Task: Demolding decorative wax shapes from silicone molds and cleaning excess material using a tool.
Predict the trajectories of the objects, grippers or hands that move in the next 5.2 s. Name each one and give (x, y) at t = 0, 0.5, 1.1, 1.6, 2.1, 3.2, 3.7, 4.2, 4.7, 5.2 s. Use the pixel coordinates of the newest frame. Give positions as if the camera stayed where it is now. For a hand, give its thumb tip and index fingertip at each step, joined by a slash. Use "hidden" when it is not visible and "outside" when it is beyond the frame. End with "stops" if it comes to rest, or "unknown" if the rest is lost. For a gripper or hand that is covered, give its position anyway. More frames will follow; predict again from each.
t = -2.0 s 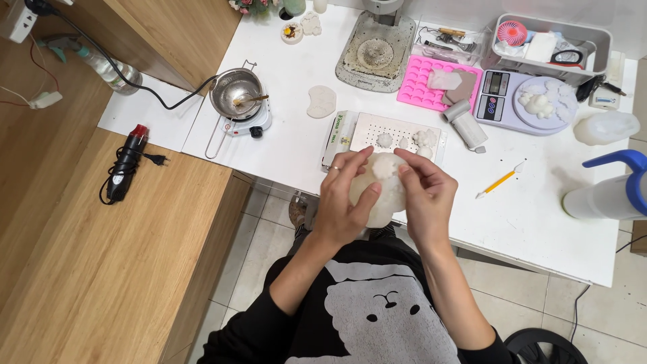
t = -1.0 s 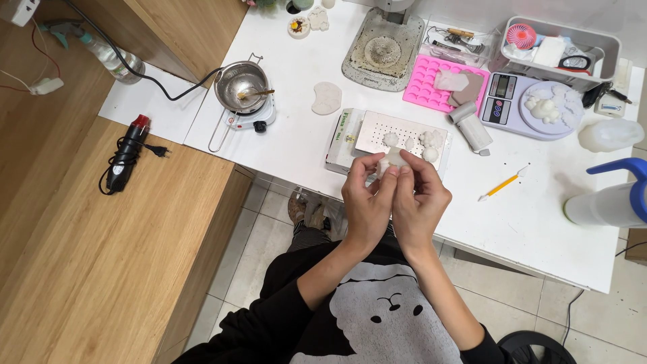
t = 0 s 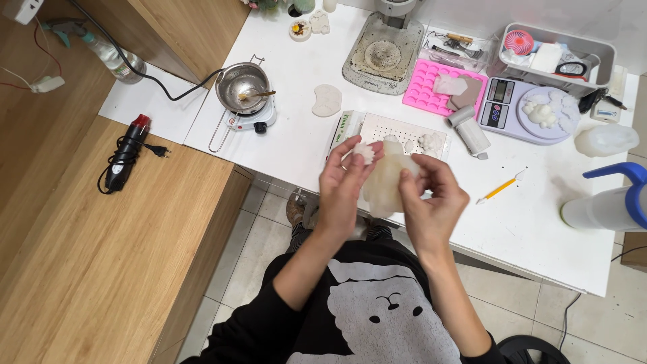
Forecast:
translucent flower-shaped silicone mold: (389, 182) (461, 180) (510, 187) (521, 195) (508, 193) (304, 157) (322, 93) (284, 67) stops
round many-petaled wax flower: (363, 154) (375, 146) (369, 145) (377, 118) (377, 129) stops
left hand: (360, 157)/(360, 139) (355, 146)/(378, 127) (363, 138)/(378, 133) (384, 121)/(381, 113) (377, 121)/(373, 106) (289, 157)/(289, 145) (315, 91)/(307, 94) (310, 106)/(306, 110) (299, 140)/(295, 147) (301, 148)/(297, 153)
right hand: (406, 172)/(415, 160) (511, 174)/(506, 161) (565, 184)/(560, 174) (578, 195)/(573, 185) (565, 191)/(559, 176) (443, 171)/(432, 165) (472, 200)/(469, 197) (500, 194)/(499, 192) (319, 63)/(327, 58) (306, 41)/(322, 32)

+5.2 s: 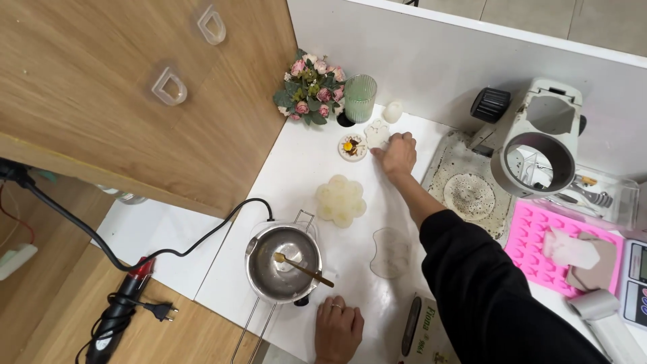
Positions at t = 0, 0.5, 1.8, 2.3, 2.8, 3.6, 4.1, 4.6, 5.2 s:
white multi-flower silicone mold: (377, 134) (427, 213) outside outside outside outside outside outside outside
left hand: (358, 311)/(351, 316) (362, 301)/(356, 302) outside outside outside outside outside outside outside
right hand: (370, 152)/(392, 143) (450, 225)/(456, 216) outside outside outside outside outside outside outside

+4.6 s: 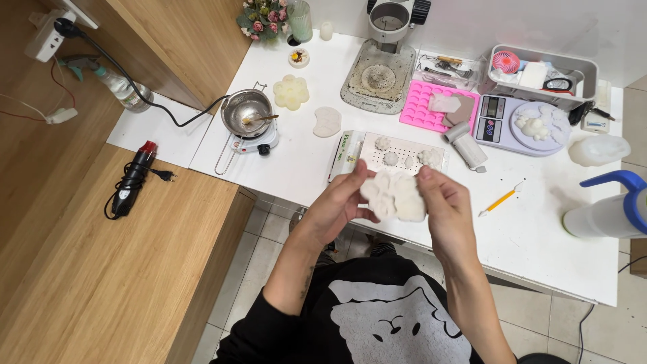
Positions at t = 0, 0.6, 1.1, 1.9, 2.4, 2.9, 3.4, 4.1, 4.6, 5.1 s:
white multi-flower silicone mold: (393, 196) (397, 170) (399, 174) (401, 159) (413, 166) (411, 167) (404, 164) (405, 163) (396, 158) (445, 151)
five-petaled wax blossom: hidden hidden hidden hidden hidden hidden hidden (389, 172) (379, 170) (352, 154)
left hand: (371, 169)/(392, 186) (375, 176)/(394, 183) (383, 178)/(396, 184) (393, 183)/(388, 168) (405, 185)/(396, 158) (392, 181)/(388, 162) (389, 182)/(384, 167) (394, 182)/(385, 149) (385, 178)/(378, 151) (335, 152)/(356, 140)
right hand: (423, 173)/(403, 190) (419, 186)/(401, 183) (423, 188)/(411, 203) (413, 182)/(398, 184) (415, 183)/(403, 193) (408, 181)/(397, 183) (404, 182)/(395, 186) (410, 180)/(395, 172) (404, 175)/(393, 175) (458, 169)/(447, 175)

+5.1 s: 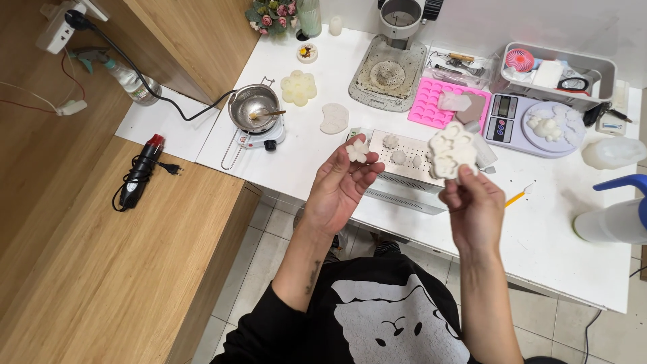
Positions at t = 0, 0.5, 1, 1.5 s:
white multi-flower silicone mold: (452, 151) (488, 147) (505, 151) (484, 158)
five-petaled wax blossom: (357, 152) (389, 158) (377, 156) (382, 156)
left hand: (339, 150)/(361, 138) (370, 153)/(397, 149) (380, 144)/(376, 158) (382, 140)/(371, 144)
right hand: (464, 169)/(454, 175) (502, 167)/(487, 172) (519, 170)/(501, 170) (500, 175)/(484, 180)

